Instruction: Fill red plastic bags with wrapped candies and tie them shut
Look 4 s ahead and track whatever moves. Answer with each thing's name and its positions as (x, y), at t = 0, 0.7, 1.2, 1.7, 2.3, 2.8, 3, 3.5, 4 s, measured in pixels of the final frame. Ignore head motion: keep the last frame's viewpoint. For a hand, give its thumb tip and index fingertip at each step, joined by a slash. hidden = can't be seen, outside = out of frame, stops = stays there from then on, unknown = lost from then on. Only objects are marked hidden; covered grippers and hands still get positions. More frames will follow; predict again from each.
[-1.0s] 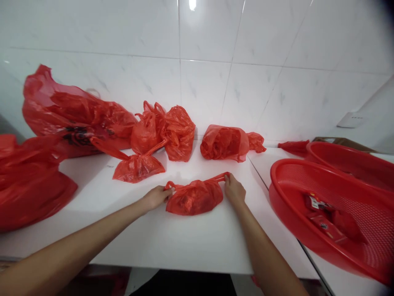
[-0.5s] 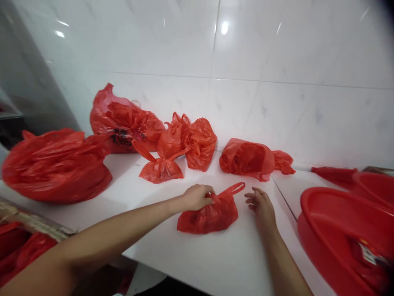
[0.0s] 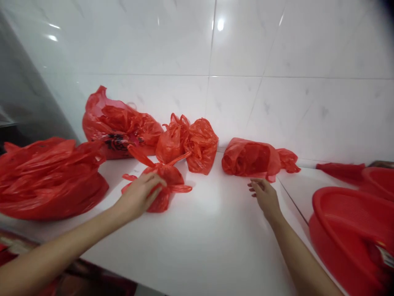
small red plastic bag of candies: (153, 196) (147, 179) stops
small red plastic bag of candies: hidden (258, 158) (272, 198) (234, 219) (244, 251) (280, 243) (245, 241) (262, 238) hidden
bunch of red wrapped candies: (384, 259) (384, 259) (384, 259) (384, 259) (384, 259) (384, 259) (384, 259) (384, 259) (380, 266)
left hand: (160, 191)/(164, 191) (222, 191)/(227, 182) (263, 191)/(257, 177) (219, 193)/(215, 185) (234, 212)/(214, 176) (256, 215)/(256, 214) (213, 211)/(219, 212) (217, 207)/(233, 196) unknown
right hand: (252, 182)/(250, 180) (257, 155)/(256, 152) (300, 205)/(295, 177) (377, 229)/(377, 215) (265, 240)/(256, 241) (260, 243)/(246, 236) (241, 271)/(241, 264) (385, 236)/(357, 203) (376, 268)/(363, 244)

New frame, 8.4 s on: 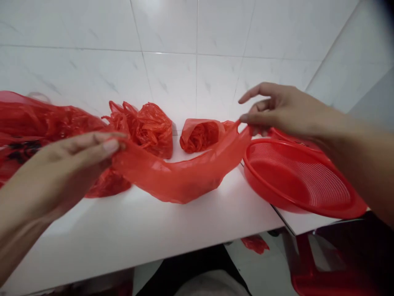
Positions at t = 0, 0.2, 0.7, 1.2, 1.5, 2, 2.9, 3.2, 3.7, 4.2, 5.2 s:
small red plastic bag of candies: (182, 178) (185, 192) (171, 192) (169, 188) (176, 198) (173, 197) (185, 182) (187, 182) (183, 182) (194, 184) (94, 201)
left hand: (122, 133)/(129, 135) (159, 113)/(167, 109) (182, 139)/(178, 158) (175, 170)/(181, 169) (162, 172)/(173, 165) (155, 180)/(162, 183) (170, 175)/(177, 171) (174, 174)/(180, 171) (159, 168)/(157, 179) (192, 172)/(193, 167) (100, 191)/(103, 186)
right hand: (241, 119)/(237, 111) (215, 105)/(214, 96) (178, 145)/(172, 138) (182, 151)/(176, 137) (179, 169)/(168, 163) (198, 164)/(194, 165) (199, 169)/(196, 168) (200, 171)/(198, 169) (206, 161)/(215, 170) (215, 156)/(216, 165) (210, 162)/(211, 161)

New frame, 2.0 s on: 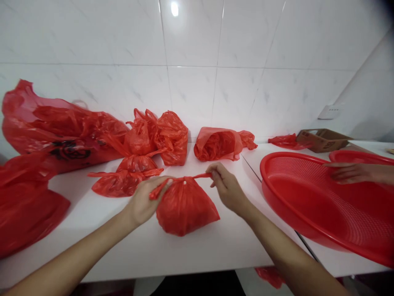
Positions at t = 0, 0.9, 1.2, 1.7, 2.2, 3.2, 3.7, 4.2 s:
small red plastic bag of candies: (186, 206) (197, 191) (199, 190) (195, 190) (206, 194) (111, 200) (123, 196) (121, 195)
left hand: (170, 187)/(176, 190) (183, 182)/(189, 178) (187, 181)/(192, 178) (173, 173)/(170, 184) (206, 181)/(207, 176) (118, 190)/(120, 185) (124, 185)/(129, 179) (203, 171)/(209, 165)
right hand: (215, 175)/(209, 175) (212, 178)/(209, 177) (213, 180)/(210, 178) (220, 171)/(229, 181) (230, 167)/(231, 176) (224, 172)/(225, 171) (225, 171)/(227, 167) (214, 154)/(212, 151)

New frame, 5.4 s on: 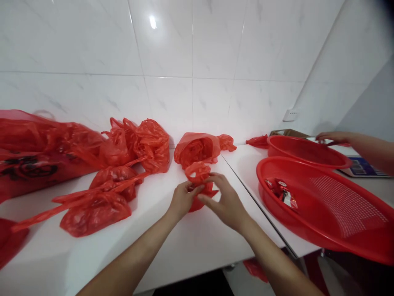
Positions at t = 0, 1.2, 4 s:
small red plastic bag of candies: (199, 186) (202, 206) (204, 213)
bunch of red and white wrapped candies: (281, 193) (281, 193) (256, 178)
left hand: (203, 184)/(204, 187) (185, 219)/(186, 205) (182, 213)/(184, 195)
right hand: (207, 192)/(206, 181) (250, 219)/(235, 207) (252, 172)/(253, 172)

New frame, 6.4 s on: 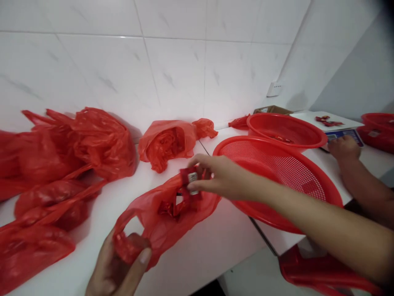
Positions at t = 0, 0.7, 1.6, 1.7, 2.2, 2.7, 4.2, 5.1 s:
small red plastic bag of candies: (166, 215) (113, 230) (72, 254) (52, 275) outside outside (113, 257) (109, 259)
left hand: (146, 244)/(129, 212) outside unknown
right hand: (191, 182)/(188, 169) (208, 167)/(189, 157) unknown

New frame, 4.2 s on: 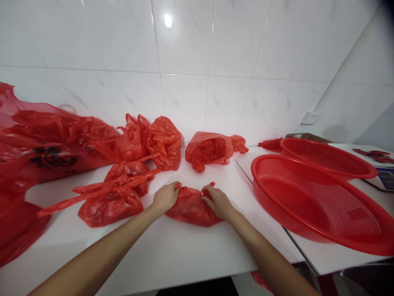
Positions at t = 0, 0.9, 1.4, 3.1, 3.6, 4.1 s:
small red plastic bag of candies: (193, 207) (194, 206) (190, 225) hidden hidden hidden
left hand: (180, 184)/(179, 192) (160, 195)/(162, 200) (185, 216)/(186, 209) unknown
right hand: (204, 197)/(203, 194) (214, 187)/(216, 191) (219, 184)/(218, 185) unknown

